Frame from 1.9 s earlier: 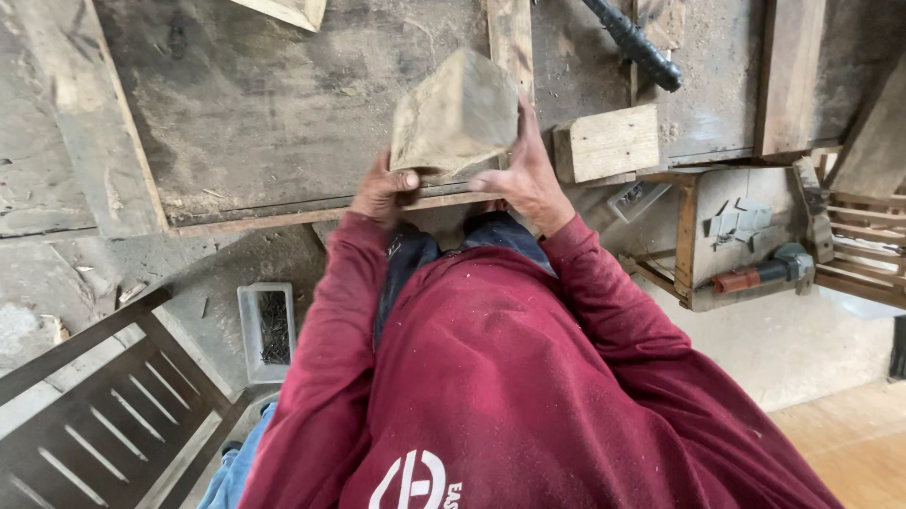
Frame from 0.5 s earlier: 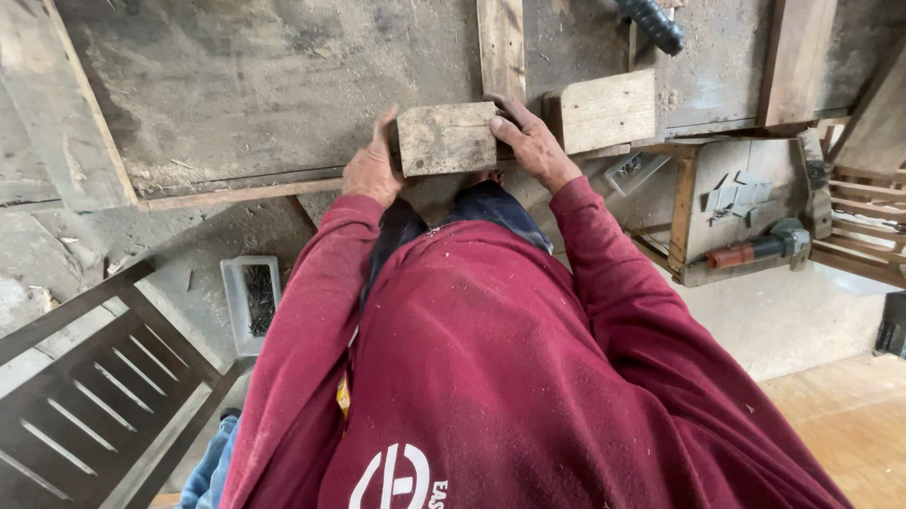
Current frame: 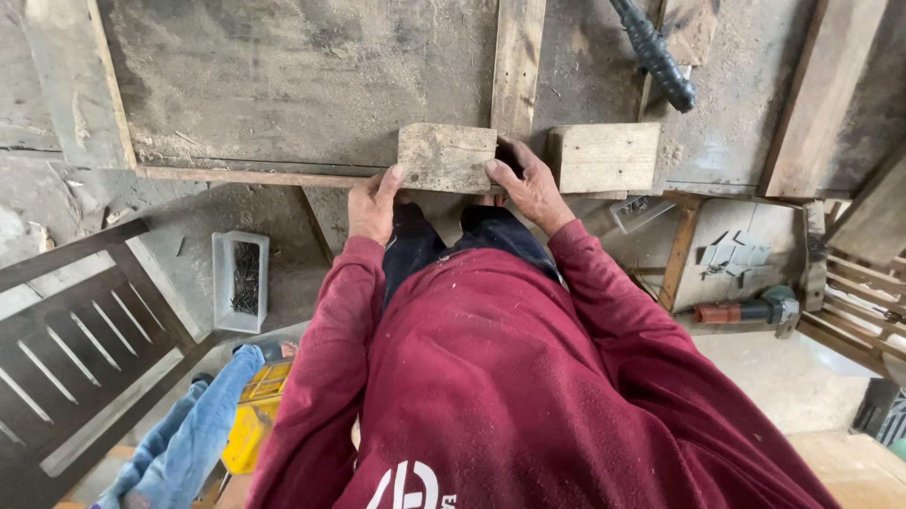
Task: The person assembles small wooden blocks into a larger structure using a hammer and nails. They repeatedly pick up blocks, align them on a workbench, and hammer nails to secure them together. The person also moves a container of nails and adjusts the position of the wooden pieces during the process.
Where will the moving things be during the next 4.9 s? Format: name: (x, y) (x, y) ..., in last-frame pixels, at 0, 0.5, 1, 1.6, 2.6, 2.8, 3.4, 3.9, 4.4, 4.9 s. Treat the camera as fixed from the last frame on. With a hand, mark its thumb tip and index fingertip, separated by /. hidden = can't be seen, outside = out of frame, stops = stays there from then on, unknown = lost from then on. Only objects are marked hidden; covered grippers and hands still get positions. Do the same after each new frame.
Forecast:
pale knotty wooden block stamped EPAL: outside outside outside (256, 1) (300, 123) (295, 142) (277, 120) (313, 92) (304, 93) (333, 149)
left hand: (394, 168)/(393, 171) (409, 171)/(409, 198) (305, 69)/(287, 56) outside (260, 74)/(263, 96) (234, 57)/(235, 60) (274, 178)/(189, 122) (262, 144)/(216, 71) (246, 147)/(242, 140) (277, 164)/(273, 162)
right hand: (492, 162)/(495, 135) (490, 151)/(499, 123) (427, 82)/(449, 43) (229, 18)/outside (296, 136)/(317, 112) (283, 164)/(293, 128) (264, 85)/(249, 42) (310, 145)/(312, 51) (318, 138)/(276, 48) (325, 191)/(299, 106)

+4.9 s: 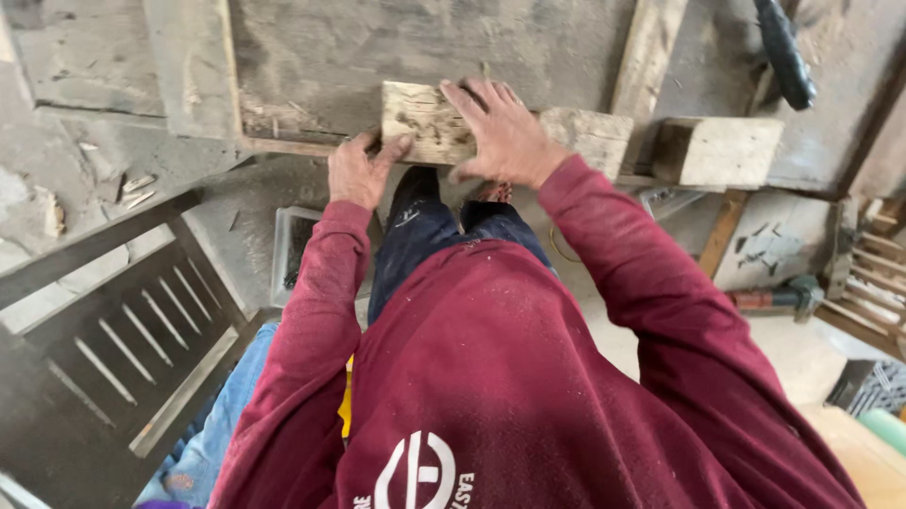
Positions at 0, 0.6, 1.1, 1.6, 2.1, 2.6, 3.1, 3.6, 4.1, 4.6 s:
weathered wooden block: (586, 141) (550, 136) (563, 150) (632, 150) (632, 150) (632, 150) (632, 150) hidden hidden hidden
pale knotty wooden block stamped EPAL: (436, 123) (420, 112) (410, 129) (396, 132) stops
long gray-brown wooden plank: (881, 148) (881, 148) (881, 148) (881, 148) outside outside (830, 81) (593, 148) (544, 175) (542, 179)
left hand: (400, 138)/(378, 133) (442, 168)/(427, 50) (428, 144)/(426, 99) (678, 120)/(669, 129) (820, 149)/(807, 147) (801, 156)/(794, 151) (794, 75)/(782, 78) (564, 154)/(558, 162) (495, 189)/(493, 218) (543, 203)/(512, 220)
right hand: (455, 172)/(449, 78) (554, 172)/(552, 88) (544, 186)/(564, 107) (725, 148)/(765, 107) (885, 103)/outside outside (905, 240)/(811, 216) (788, 215)/(784, 208) (755, 202)/(739, 188) (740, 202)/(732, 197)

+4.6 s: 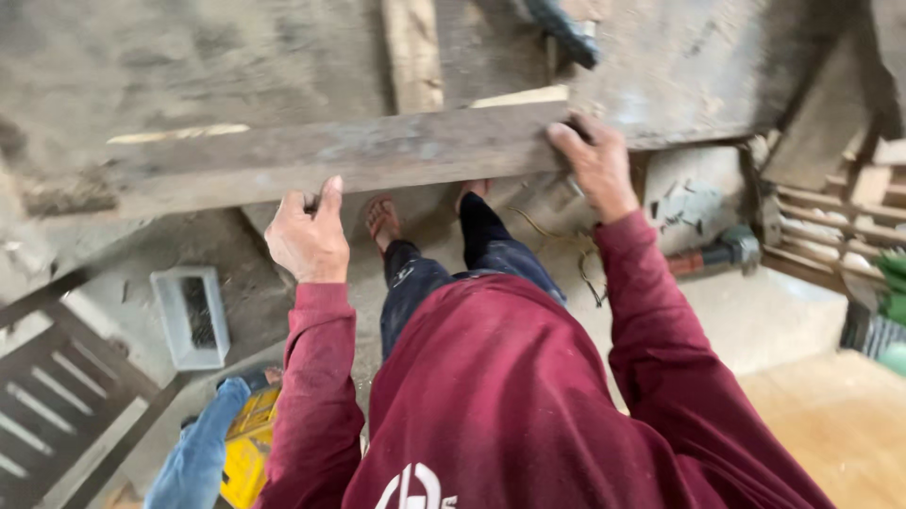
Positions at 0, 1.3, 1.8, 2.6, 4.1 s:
smooth pale wooden block with oval stamp: (520, 99) (545, 103) (546, 105) (544, 101) (548, 94)
long gray-brown wooden plank: (340, 156) (400, 138) (406, 138) (400, 141) (377, 142)
left hand: (342, 180)/(323, 204) (553, 160)/(537, 85) (551, 162)/(540, 86) (552, 164)/(543, 82) (543, 171)/(526, 86)
right hand: (559, 130)/(560, 127) (562, 159)/(578, 77) (567, 159)/(577, 74) (569, 160)/(573, 77) (559, 168)/(580, 118)

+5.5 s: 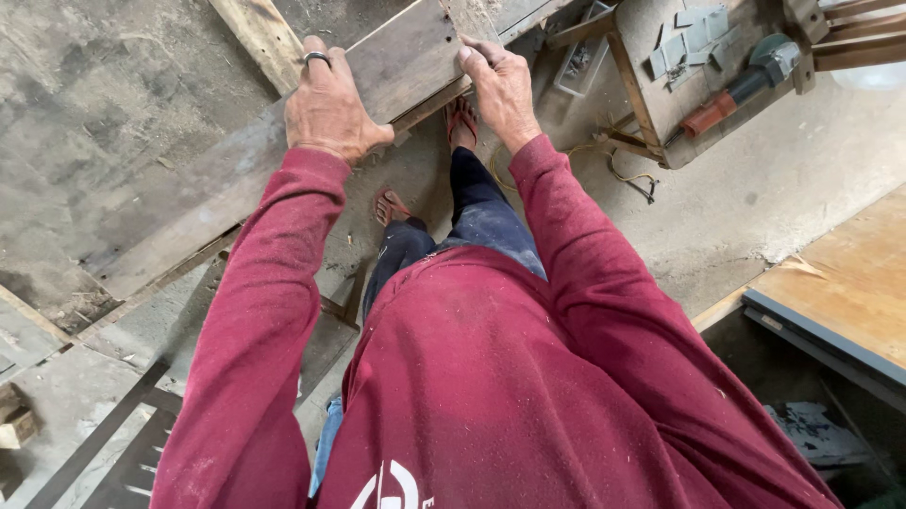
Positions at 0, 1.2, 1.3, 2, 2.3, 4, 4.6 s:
claw hammer with black grip: hidden outside outside (519, 135) (501, 120) (483, 98) (517, 32)
thin metal nail: hidden (391, 66) (389, 56) outside (425, 23) (436, 44) (436, 44)
left hand: (389, 129)/(331, 53) outside outside outside (412, 16)/(409, 0) (331, 8)/outside outside
right hand: (464, 50)/(461, 35) outside outside (501, 197)/(504, 190) (494, 187)/(498, 178) (505, 143)/(511, 161) (549, 118)/(539, 133)

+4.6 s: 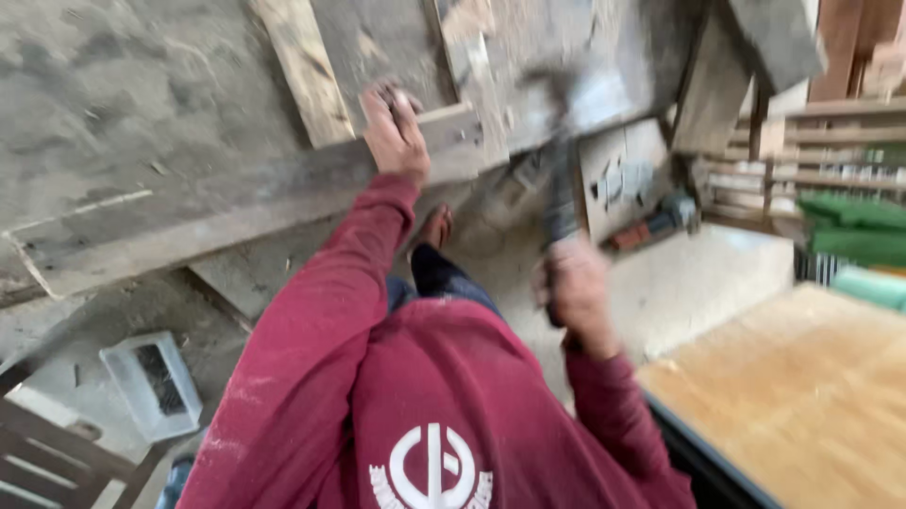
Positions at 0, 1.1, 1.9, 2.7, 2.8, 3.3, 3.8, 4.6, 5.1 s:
long gray-brown wooden plank: (258, 198) (258, 198) (258, 198) (244, 236) (248, 236) (259, 238) (252, 241) stops
claw hammer with black grip: (561, 191) (504, 241) (469, 273) (458, 293) (462, 292) (479, 305) (466, 269) (463, 288) (462, 285)
thin metal nail: hidden hidden (366, 172) (377, 157) (379, 156) (387, 153) (406, 203) (404, 205) (406, 214)
left hand: (398, 108)/(396, 97) (378, 107)/(387, 109) (375, 170)/(358, 145) (383, 155)/(369, 160) (383, 154)/(369, 158) (386, 149)/(376, 154) (410, 200)/(406, 191) (409, 199)/(409, 192) (355, 166)/(358, 155)
right hand: (569, 258)/(556, 265) (499, 288)/(498, 286) (491, 307)/(498, 286) (516, 277)/(496, 253) (515, 266)/(498, 245) (507, 323)/(508, 299) (465, 302)/(463, 312) (469, 323)/(467, 324) (479, 316)/(479, 319)

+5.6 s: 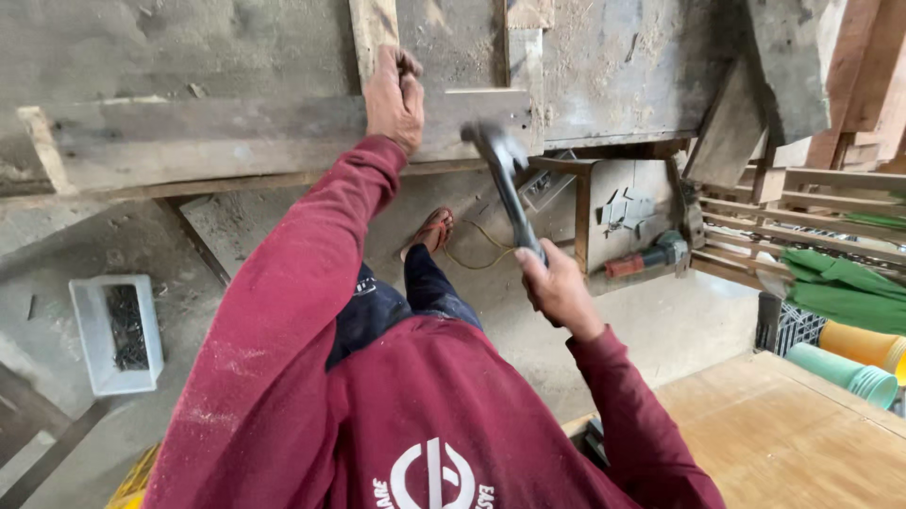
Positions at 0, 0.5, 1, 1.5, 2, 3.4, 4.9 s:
pale knotty wooden block stamped EPAL: (45, 144) (45, 144) (45, 144) (45, 144) (45, 144) outside (87, 201)
long gray-brown wooden plank: (290, 137) (290, 137) (290, 137) (290, 137) (290, 137) (307, 142) (353, 133)
claw hammer with black grip: (517, 215) (549, 267) (736, 303) (695, 292) (498, 198) (475, 108) (475, 108)
left hand: (402, 80)/(409, 69) (403, 76)/(410, 66) (406, 64)/(409, 55) (407, 67)/(412, 61) (410, 71)/(415, 61) outside (53, 226)/outside
right hand: (531, 250)/(532, 259) (583, 251)/(574, 252) (603, 247)/(589, 252) (581, 291)/(574, 261) (500, 229)/(495, 246) (136, 219)/(123, 176) (230, 207)/(194, 191)

